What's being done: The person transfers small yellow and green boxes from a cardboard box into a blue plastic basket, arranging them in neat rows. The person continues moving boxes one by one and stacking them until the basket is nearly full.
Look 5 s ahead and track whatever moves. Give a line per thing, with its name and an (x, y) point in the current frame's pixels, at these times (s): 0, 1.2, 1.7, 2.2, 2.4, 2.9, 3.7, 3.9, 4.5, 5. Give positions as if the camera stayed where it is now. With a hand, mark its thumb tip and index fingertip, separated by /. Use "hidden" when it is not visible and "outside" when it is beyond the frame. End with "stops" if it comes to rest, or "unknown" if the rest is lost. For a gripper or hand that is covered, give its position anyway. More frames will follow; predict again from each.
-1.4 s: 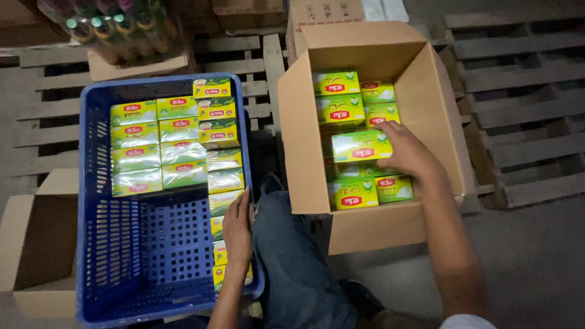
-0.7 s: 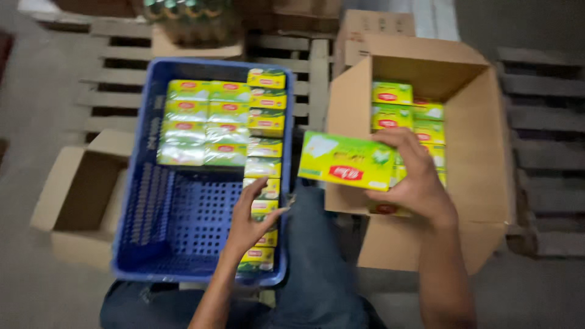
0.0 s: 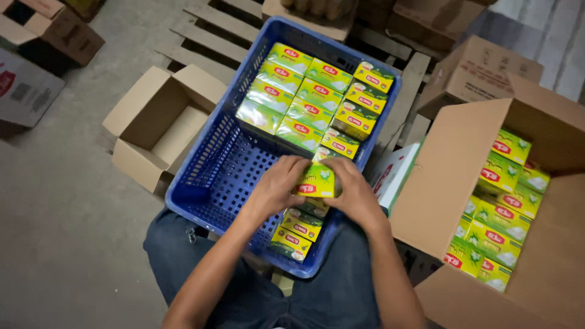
yellow-green tea box: (315, 180) (334, 69) stops
yellow-green tea box: (499, 172) (499, 172) (499, 172) (499, 172) (499, 172) (499, 172) (499, 172) (499, 172) (492, 175) (483, 184)
left hand: (303, 203)/(309, 162) (331, 75)/(341, 55) (337, 72)/(344, 55) (323, 87)/(345, 60) (330, 91)/(347, 64) (325, 122)/(341, 85) (336, 217)/(349, 197) (339, 215)/(349, 196) (346, 213)/(350, 197) (344, 213)/(348, 198)
right hand: (322, 202)/(320, 162) (309, 182)/(317, 170) (306, 186)/(313, 172) (308, 188)/(314, 172) (308, 187)/(314, 173) (314, 180)/(318, 167) (400, 269)/(398, 260) (486, 245)/(496, 232) (482, 203)/(511, 168) (475, 206)/(503, 176)

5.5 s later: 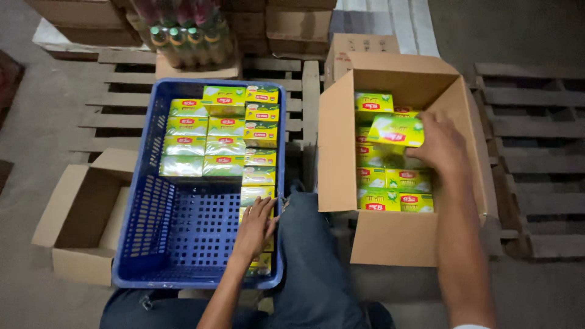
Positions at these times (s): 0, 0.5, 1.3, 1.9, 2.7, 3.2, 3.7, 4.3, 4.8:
yellow-green tea box: (397, 131) (276, 156) (200, 169) (182, 102) stops
left hand: (277, 218)/(276, 200) (238, 211)/(219, 181) (203, 177)/(195, 155) (184, 111)/(186, 89) (183, 115)/(186, 87) (215, 110)/(194, 91) (216, 115)/(197, 92) (228, 118)/(213, 92) (229, 115)/(215, 94)
right hand: (401, 153)/(420, 118) (301, 178)/(292, 135) (219, 187)/(216, 155) (216, 190)/(210, 173) (217, 201)/(210, 185) (219, 207)/(212, 190) (220, 211)/(212, 193) (222, 212)/(214, 194) (225, 216)/(217, 198)

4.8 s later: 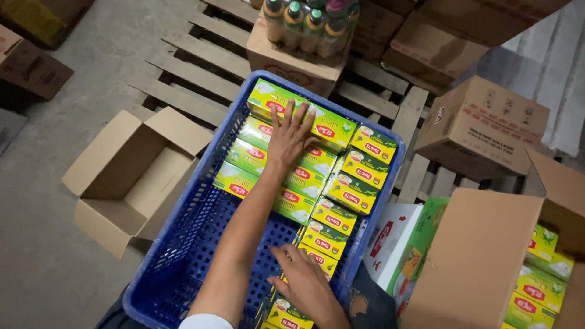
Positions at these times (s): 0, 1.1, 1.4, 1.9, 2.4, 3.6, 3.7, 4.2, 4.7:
yellow-green tea box: hidden outside outside outside outside (292, 250) (294, 236) (309, 161) (313, 150)
left hand: (319, 140)/(315, 110) (343, 281)/(351, 252) (355, 281)/(371, 263) (365, 287)/(372, 268) (359, 285)/(372, 268) (285, 264)/(295, 223) (281, 245)/(293, 209) (309, 161)/(315, 145) (310, 150)/(322, 137)
right hand: (272, 280)/(271, 251) outside outside outside/(486, 327) outside/(509, 314) (310, 277)/(315, 235) (305, 258)/(320, 219) (301, 247)/(302, 228) (297, 248)/(296, 229)

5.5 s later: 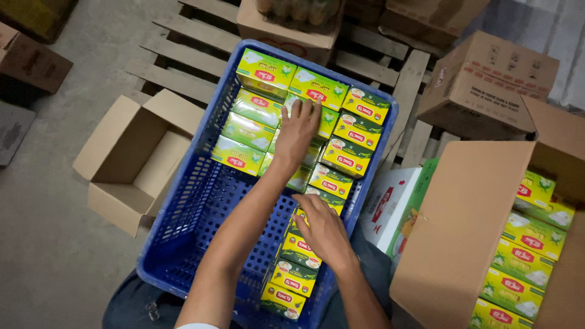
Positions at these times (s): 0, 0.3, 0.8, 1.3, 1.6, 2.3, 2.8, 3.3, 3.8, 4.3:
yellow-green tea box: (536, 189) (536, 189) (536, 189) (536, 189) (536, 189) (536, 189) (531, 190) (519, 190) (571, 227) (437, 262)
left hand: (304, 124)/(319, 103) (303, 130)/(323, 103) (305, 129)/(325, 106) (302, 152)/(320, 112) (309, 198)/(313, 164) (321, 239)/(342, 225) (333, 250)/(356, 226) (333, 250)/(357, 227) (334, 255)/(356, 235) (329, 260)/(336, 233)
right hand: (294, 216)/(292, 198) (294, 218)/(292, 199) (296, 221)/(291, 202) (296, 223)/(291, 203) (317, 227)/(314, 207) (538, 290)/(548, 266) (514, 210)/(545, 172) (506, 209)/(538, 179) (559, 246)/outside (436, 282)/(472, 236)

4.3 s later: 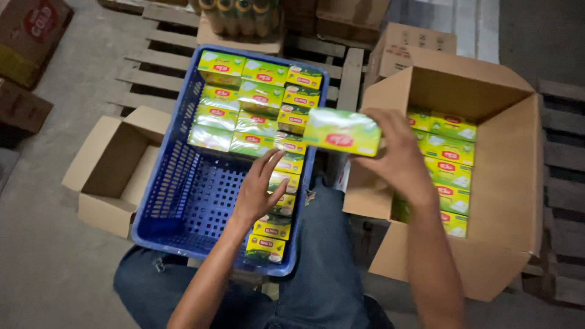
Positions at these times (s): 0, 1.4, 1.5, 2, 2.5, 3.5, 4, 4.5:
yellow-green tea box: (343, 133) (207, 100) (208, 97) (216, 91) stops
left hand: (287, 179)/(285, 151) (208, 102)/(209, 87) (212, 98)/(212, 83) (217, 97)/(218, 74) (217, 99)/(224, 71) (225, 104)/(224, 75) (213, 113)/(221, 81) (267, 177)/(269, 158)
right hand: (357, 162)/(362, 112) (272, 187)/(268, 165) (271, 187)/(267, 166) (267, 184)/(266, 170) (265, 188)/(265, 172) (265, 187)/(264, 173) (269, 187)/(265, 172) (327, 208)/(321, 192)

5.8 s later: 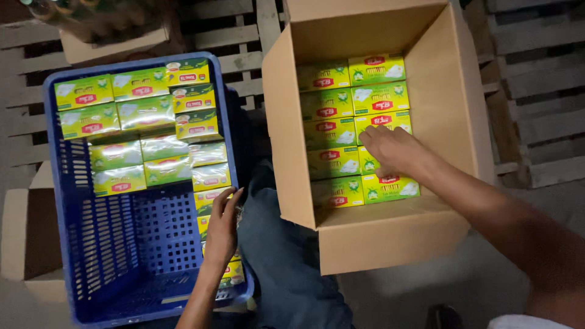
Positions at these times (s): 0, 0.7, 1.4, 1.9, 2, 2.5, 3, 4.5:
yellow-green tea box: (386, 157) (385, 158) (389, 153) (339, 141) (286, 151) (153, 224) (150, 216) (147, 143)
left hand: (235, 212)/(242, 189) (240, 214)/(243, 189) (234, 215)/(242, 191) (214, 239)/(211, 218) (201, 246)/(194, 222) (153, 252)/(106, 222) (163, 228)/(144, 198) (159, 152)/(142, 127)
right hand: (381, 174)/(367, 143) (384, 175)/(367, 145) (388, 178)/(374, 137) (350, 142)/(357, 67) (296, 155)/(293, 74) (178, 238)/(150, 191) (172, 227)/(146, 196) (168, 199)/(160, 178)

